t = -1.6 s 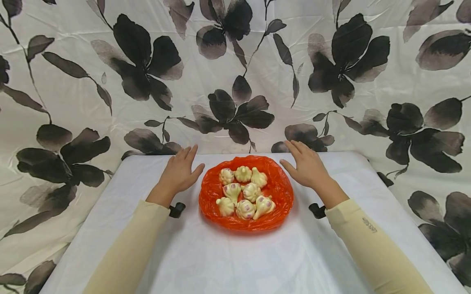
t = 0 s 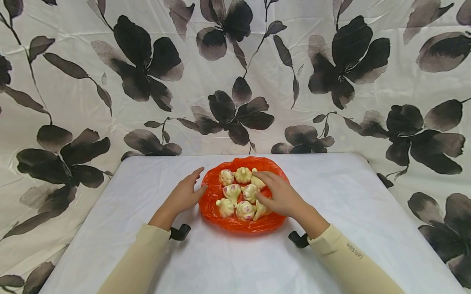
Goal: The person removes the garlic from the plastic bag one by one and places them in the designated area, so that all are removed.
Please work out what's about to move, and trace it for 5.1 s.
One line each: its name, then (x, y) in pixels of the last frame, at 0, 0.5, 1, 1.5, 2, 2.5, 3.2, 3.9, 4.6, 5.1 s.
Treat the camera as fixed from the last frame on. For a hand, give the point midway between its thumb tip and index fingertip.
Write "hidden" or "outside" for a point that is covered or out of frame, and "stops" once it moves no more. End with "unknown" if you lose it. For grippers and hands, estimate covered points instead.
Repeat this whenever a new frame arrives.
white garlic bulb: (246, 211) (246, 211) (244, 211) (243, 210) (241, 209) (244, 199) (268, 169) (304, 151) (328, 155) (342, 161)
right hand: (247, 183) (240, 196) (236, 204) (234, 208) (233, 207) (238, 197) (261, 169) (296, 151) (319, 153) (332, 160)

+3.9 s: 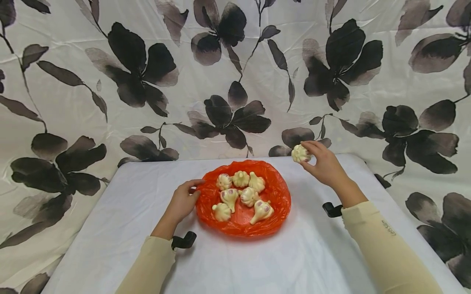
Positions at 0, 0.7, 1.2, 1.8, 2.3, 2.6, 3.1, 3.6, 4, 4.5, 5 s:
white garlic bulb: (300, 154) (324, 157) (339, 163) (344, 173) stops
right hand: (293, 153) (316, 155) (329, 161) (337, 170) (338, 171) (335, 169) (317, 163) (297, 165) (285, 168) (269, 180) (257, 195)

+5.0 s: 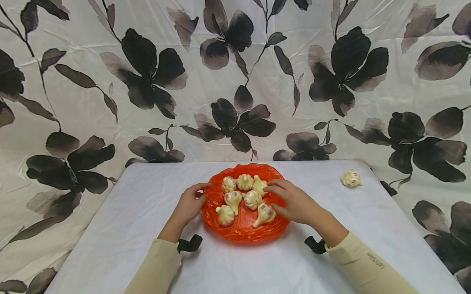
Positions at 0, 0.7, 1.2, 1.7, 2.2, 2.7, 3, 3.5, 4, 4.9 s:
white garlic bulb: (266, 214) (266, 214) (264, 216) (265, 214) (265, 213) (263, 210) (263, 207) (269, 200) (281, 187) (311, 175)
right hand: (260, 197) (253, 212) (254, 214) (255, 213) (255, 212) (252, 211) (252, 208) (257, 200) (268, 189) (298, 174)

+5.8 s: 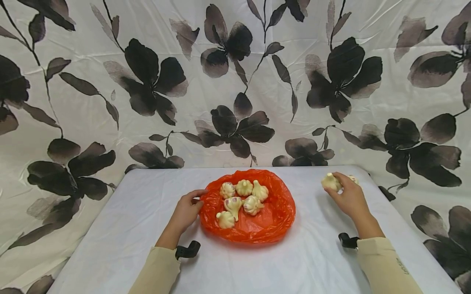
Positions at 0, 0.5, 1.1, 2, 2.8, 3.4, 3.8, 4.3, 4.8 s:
white garlic bulb: (331, 183) (342, 186) (348, 189) (347, 194) stops
right hand: (321, 180) (332, 183) (341, 188) (341, 193) (336, 189) (318, 181) (297, 181) (272, 186) (251, 194)

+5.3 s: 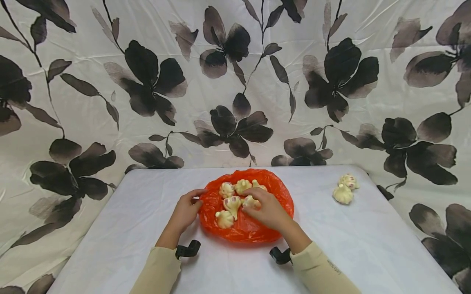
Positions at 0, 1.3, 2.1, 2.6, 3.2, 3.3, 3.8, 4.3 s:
white garlic bulb: (225, 220) (224, 218) (225, 217) (236, 207) (255, 193) (261, 190) (286, 182) (303, 183)
right hand: (235, 201) (212, 215) (216, 210) (228, 199) (250, 187) (255, 184) (279, 175) (297, 173)

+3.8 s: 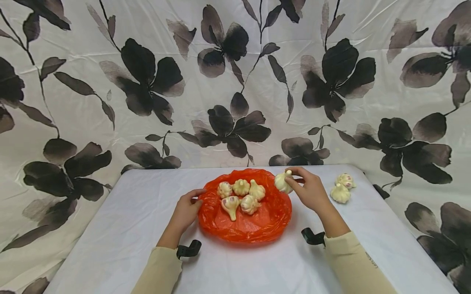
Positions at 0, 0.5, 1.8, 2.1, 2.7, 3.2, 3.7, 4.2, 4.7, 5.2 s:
white garlic bulb: (284, 182) (301, 183) (318, 192) stops
right hand: (278, 175) (295, 173) (313, 182) (313, 184) (313, 184) (312, 183) (308, 180) (294, 175) (275, 178) (262, 181)

